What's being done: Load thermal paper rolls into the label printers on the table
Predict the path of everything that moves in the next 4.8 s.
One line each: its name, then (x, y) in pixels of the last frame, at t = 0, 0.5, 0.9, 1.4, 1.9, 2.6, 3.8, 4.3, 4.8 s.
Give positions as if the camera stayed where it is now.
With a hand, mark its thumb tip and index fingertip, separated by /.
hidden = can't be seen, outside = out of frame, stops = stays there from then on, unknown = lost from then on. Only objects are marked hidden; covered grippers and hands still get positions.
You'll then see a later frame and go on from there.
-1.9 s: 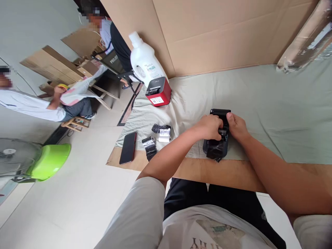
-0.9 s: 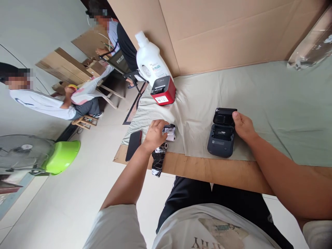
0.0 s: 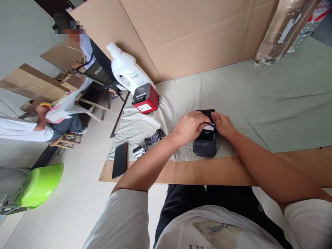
black label printer: (205, 140) (207, 140) (208, 135) (207, 132) (205, 138) (203, 140) (198, 129) (238, 89) hidden
white paper roll with short tail: (208, 128) (208, 133) (209, 134) (210, 135) hidden hidden hidden hidden hidden
left hand: (204, 122)/(210, 124) (204, 130)/(211, 132) (204, 144)/(208, 147) (206, 144)/(211, 144) (205, 152)/(209, 148) (195, 138)/(192, 132) (197, 126)/(195, 121) (202, 130)/(200, 130) (202, 134)/(202, 133)
right hand: (212, 112)/(212, 122) (212, 112)/(213, 122) (212, 111)/(213, 122) (212, 112)/(214, 122) (204, 121)/(208, 124) (202, 139)/(204, 125) (200, 129)/(200, 122) (239, 82)/(236, 89) unknown

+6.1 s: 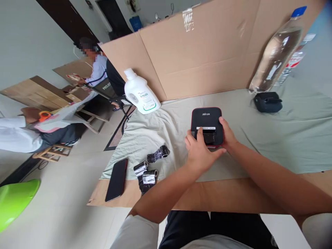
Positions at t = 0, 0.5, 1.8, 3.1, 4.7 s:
red and black label printer: (207, 129) (212, 131) stops
black and white paper roll: (141, 168) (141, 168) (141, 168) (141, 168) (212, 134)
black paper roll: hidden hidden (210, 125) hidden (144, 150)
left hand: (222, 148)/(200, 127) (214, 143)/(200, 131) (209, 127)/(213, 125) (149, 163)/(153, 157) (205, 118)/(204, 109)
right hand: (220, 117)/(209, 120) (221, 119)/(214, 121) (225, 140)/(225, 123) (220, 143)/(220, 126) (223, 141)/(220, 140)

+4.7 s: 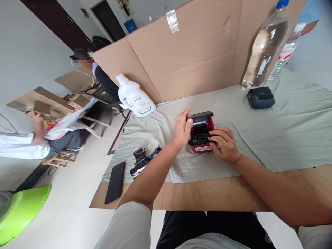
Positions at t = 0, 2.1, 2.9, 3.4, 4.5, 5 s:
black label printer: (260, 98) (260, 98) (247, 100) (191, 143) (201, 144) (205, 149)
red and black label printer: (201, 135) (150, 116) stops
left hand: (191, 121)/(193, 111) (134, 116)/(136, 115) (200, 145)/(199, 142) (192, 141)/(184, 130) (193, 140)/(195, 133) (194, 148)/(198, 140)
right hand: (211, 142)/(209, 141) (203, 145)/(200, 135) (239, 108)/(252, 96) (193, 157)/(195, 138) (204, 145)/(205, 127) (211, 129)/(213, 137)

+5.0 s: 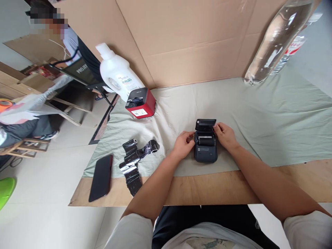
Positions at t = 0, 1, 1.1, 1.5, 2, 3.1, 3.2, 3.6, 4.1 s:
white paper roll with short tail: (205, 139) (175, 150) (164, 159) (160, 163) stops
purple-black paper roll: (151, 147) (151, 147) (151, 147) (151, 148) (174, 142) (204, 140) stops
left hand: (193, 141)/(197, 133) (170, 155)/(174, 150) (158, 165)/(165, 159) (150, 156)/(154, 145) (169, 142)/(173, 133) (196, 142)/(200, 135) (197, 142)/(201, 137) stops
right hand: (214, 123)/(213, 130) (211, 126)/(212, 128) (211, 126)/(212, 128) (210, 126)/(212, 128) (210, 127)/(211, 128) (206, 138)/(204, 135) (206, 138)/(204, 135) (206, 138)/(205, 134) (204, 139)/(202, 139)

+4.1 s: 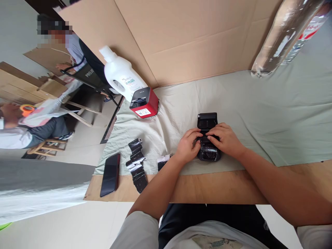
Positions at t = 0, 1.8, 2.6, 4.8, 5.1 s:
black label printer: (209, 139) (207, 141) hidden (279, 85) (279, 85)
red and black label printer: (144, 103) (144, 103) (144, 103) (208, 137) (209, 139)
left hand: (198, 141)/(203, 136) (204, 139)/(196, 127) (210, 156)/(214, 148) (215, 164)/(209, 150) (206, 163)/(209, 155)
right hand: (208, 137)/(206, 137) (205, 140)/(206, 128) unknown

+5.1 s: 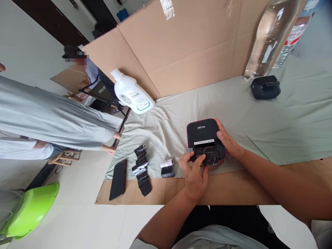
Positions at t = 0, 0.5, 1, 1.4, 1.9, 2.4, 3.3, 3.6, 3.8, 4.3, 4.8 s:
black and white paper roll: hidden hidden hidden (204, 141) (207, 139) (202, 138) (151, 144) stops
black paper roll: (141, 151) (141, 151) (141, 151) (141, 151) (141, 151) (141, 151) (141, 152) (143, 152) (159, 181) (207, 135) (205, 141)
left hand: (203, 164)/(204, 156) (189, 151)/(184, 133) (192, 151)/(190, 127) (190, 129)/(189, 120) (203, 138)/(207, 135) (201, 144)/(204, 133) (142, 152)/(144, 145) (144, 154)/(146, 150) (155, 185)/(168, 173) (205, 140)/(207, 136) (196, 123)/(200, 120)
right hand: (217, 131)/(213, 117) (208, 169)/(210, 157) (207, 169)/(209, 156) (207, 171)/(209, 157) (226, 139)/(218, 136) (224, 135)/(217, 135) (222, 136)/(214, 136) (221, 135)/(215, 135) (222, 135)/(215, 135) (221, 152)/(214, 138) (207, 162)/(208, 153)

